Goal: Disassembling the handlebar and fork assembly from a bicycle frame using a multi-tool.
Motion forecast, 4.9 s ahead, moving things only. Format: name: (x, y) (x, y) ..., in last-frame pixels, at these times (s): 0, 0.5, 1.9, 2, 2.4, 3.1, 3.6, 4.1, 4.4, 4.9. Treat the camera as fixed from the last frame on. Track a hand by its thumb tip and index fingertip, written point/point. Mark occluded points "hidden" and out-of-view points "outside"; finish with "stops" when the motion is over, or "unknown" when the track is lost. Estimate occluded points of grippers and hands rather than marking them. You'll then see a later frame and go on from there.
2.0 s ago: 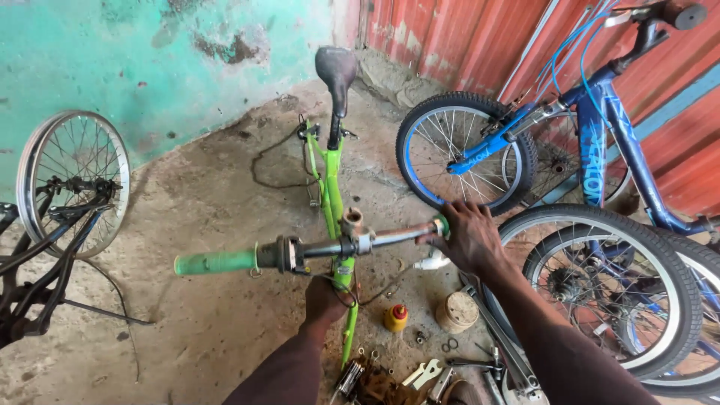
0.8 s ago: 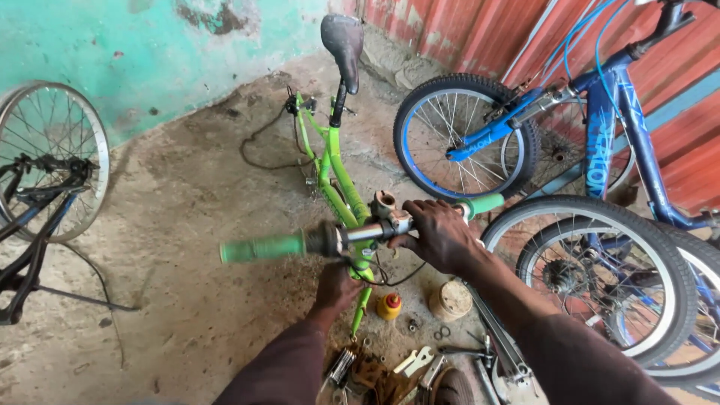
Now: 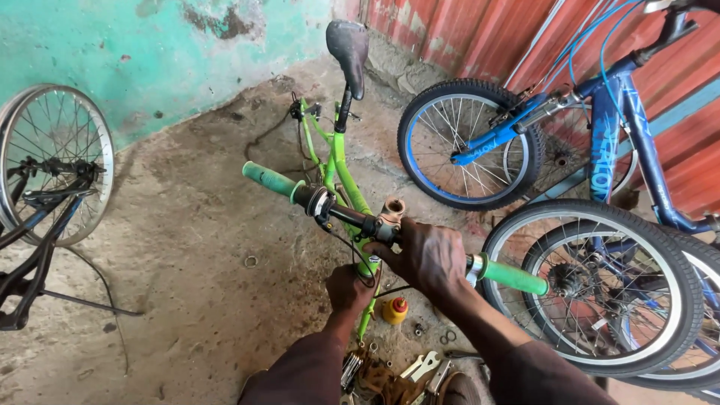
green bicycle frame with handlebar and fork: (354, 202) (360, 210) (353, 221) (355, 216) (352, 217) (347, 217) (340, 221) (342, 216) (353, 197) (343, 180)
folding multi-tool: (350, 370) (350, 370) (350, 370) (350, 370) (350, 370) (355, 374) (359, 377) (393, 302) (420, 243) (367, 236)
left hand: (373, 268)/(362, 282) (379, 280)/(361, 286) (347, 216)/(320, 199) (347, 216)/(322, 214) (348, 214)/(320, 197) (344, 215)/(319, 194) (337, 221)/(306, 215) (341, 215)/(317, 198) (352, 212)/(343, 212) (353, 210)/(347, 212)
right hand: (371, 246)/(408, 244) (378, 243)/(412, 242) (304, 401)/(312, 390) (331, 404)/(331, 398) (351, 394)/(360, 369) (355, 384)/(351, 367) (359, 382)/(365, 374) (434, 312)/(427, 315) (428, 220)/(420, 216) (372, 215)/(366, 230)

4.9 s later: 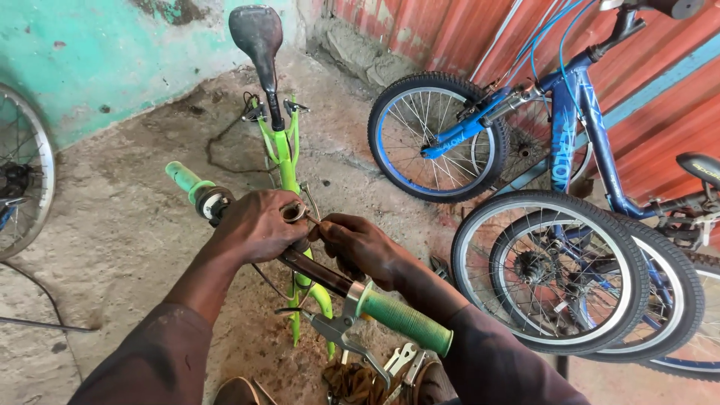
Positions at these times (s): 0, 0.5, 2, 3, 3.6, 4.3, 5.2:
green bicycle frame with handlebar and fork: (290, 186) (291, 184) (290, 187) (290, 187) (286, 204) (279, 215) (295, 204)
folding multi-tool: (328, 239) (329, 240) (340, 226) (340, 237) (379, 235) (442, 215) (369, 198)
left hand: (302, 219)/(297, 220) (302, 216)/(297, 219) (302, 229)/(301, 221) (296, 224)/(298, 213) (274, 233)/(280, 226) (263, 234)/(262, 233) (323, 223)/(314, 214)
right hand: (324, 223)/(319, 239) (330, 225)/(320, 241) (337, 241)/(344, 220) (341, 269)/(336, 231) (375, 247)/(363, 233) (405, 200)/(409, 198) (339, 199)/(346, 192)

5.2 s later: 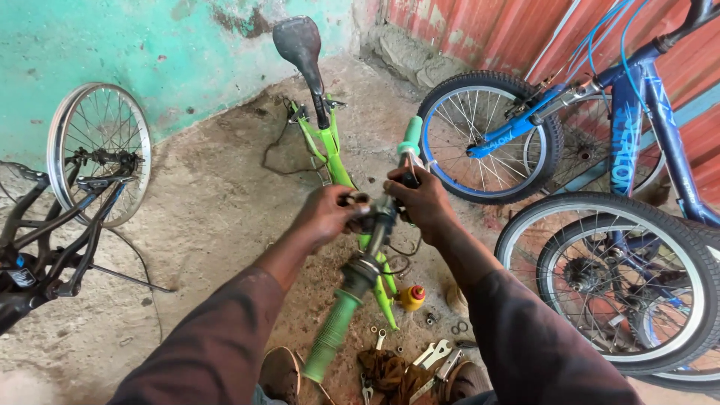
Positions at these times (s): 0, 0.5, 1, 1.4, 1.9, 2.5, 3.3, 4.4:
green bicycle frame with handlebar and fork: (343, 186) (353, 183) (347, 172) (343, 172) (341, 172) (346, 172) (350, 172) (347, 177)
folding multi-tool: (409, 180) (443, 286) (354, 268) (353, 259) (356, 258) (356, 264) (372, 245) hidden
left hand: (366, 204)/(359, 197) (391, 191)/(403, 192) (403, 204)/(400, 197) (404, 201)/(396, 196) (402, 201)/(393, 196) (393, 212)/(392, 198) (400, 190)/(393, 198) (387, 190)/(391, 190)
right hand: (383, 182)/(390, 177) (454, 256)/(445, 252) (364, 249)/(359, 243) (378, 229)/(363, 231) (382, 229)/(367, 230) (388, 232)/(374, 228) (373, 228)/(378, 224) (384, 340)/(381, 342)

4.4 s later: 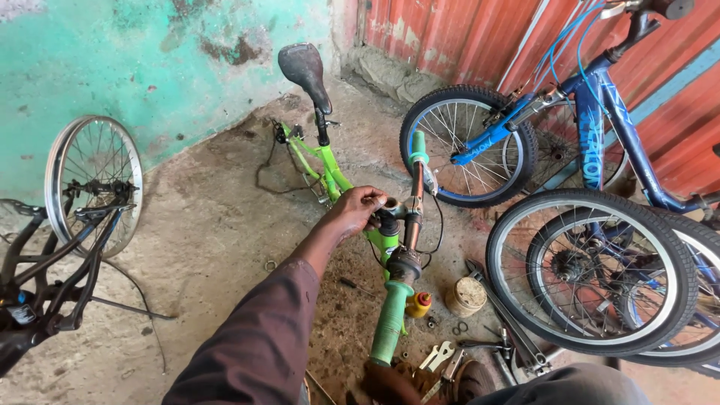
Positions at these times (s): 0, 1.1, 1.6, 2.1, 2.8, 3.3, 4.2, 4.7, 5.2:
green bicycle frame with handlebar and fork: (343, 189) (370, 204) (367, 200) (356, 201) (355, 197) (353, 193) stops
left hand: (382, 198)/(385, 198) (365, 270)/(362, 270) (399, 284)/(371, 265) (369, 269)/(357, 275) (374, 262)/(362, 268) (376, 263)/(363, 268) (373, 259)/(360, 267) stops
right hand: (391, 344)/(388, 346) (395, 242)/(398, 191) (372, 224)/(395, 199) (365, 237)/(371, 216) (360, 225)/(375, 210) (359, 227)/(371, 216) (357, 225)/(369, 213) (350, 218)/(369, 216) (350, 220)/(363, 211)

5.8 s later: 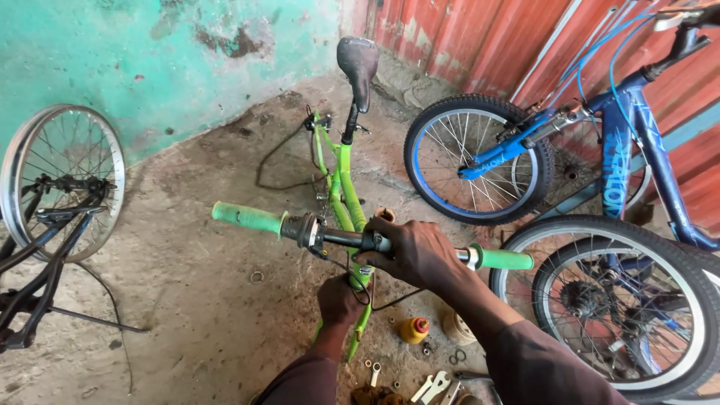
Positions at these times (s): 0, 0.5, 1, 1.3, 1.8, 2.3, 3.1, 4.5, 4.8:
green bicycle frame with handlebar and fork: (353, 211) (360, 215) (355, 213) (355, 212) (356, 209) (362, 230) (320, 199) (301, 195) (340, 201)
left hand: (365, 284)/(356, 288) (382, 277)/(361, 281) (376, 284)/(358, 293) (373, 292)/(361, 293) (377, 287)/(361, 290) (351, 300)/(356, 300) (257, 236)/(270, 231) (253, 138)/(253, 158) (331, 153)/(313, 178)
right hand: (362, 258)/(370, 234) (363, 257)/(383, 206) (366, 251)/(373, 241) (362, 261)/(373, 249) (362, 244)/(377, 243) (378, 234)/(393, 224) (339, 196)/(353, 170) (336, 249)/(353, 231) (356, 287)/(378, 261)

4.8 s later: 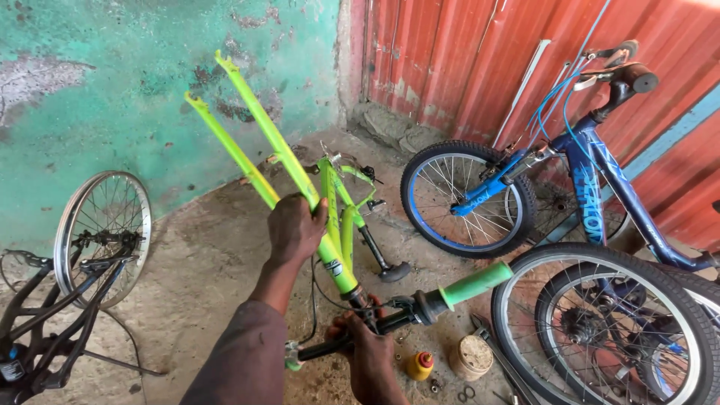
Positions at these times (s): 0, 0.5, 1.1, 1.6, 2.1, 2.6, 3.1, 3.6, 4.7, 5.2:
green bicycle frame with handlebar and fork: (333, 242) (347, 243) (332, 239) (327, 244) (314, 232) (306, 213) (302, 230) (289, 268) (268, 270) (271, 255)
left hand: (324, 202)/(310, 223) (357, 205)/(345, 209) (313, 189)/(314, 182) (317, 195)/(321, 208) (302, 189)/(305, 199) (295, 192)/(291, 205) (276, 234)/(263, 242) (261, 318)/(264, 324) (212, 286)/(153, 294) (217, 264)/(197, 259)
right hand: (350, 318)/(370, 294) (355, 304)/(375, 278) (369, 301)/(374, 288) (327, 337)/(329, 316) (317, 332)/(329, 312) (319, 312)/(334, 290) (323, 332)/(324, 341) (278, 354)/(275, 375) (389, 370)/(392, 374) (432, 350)/(433, 337)

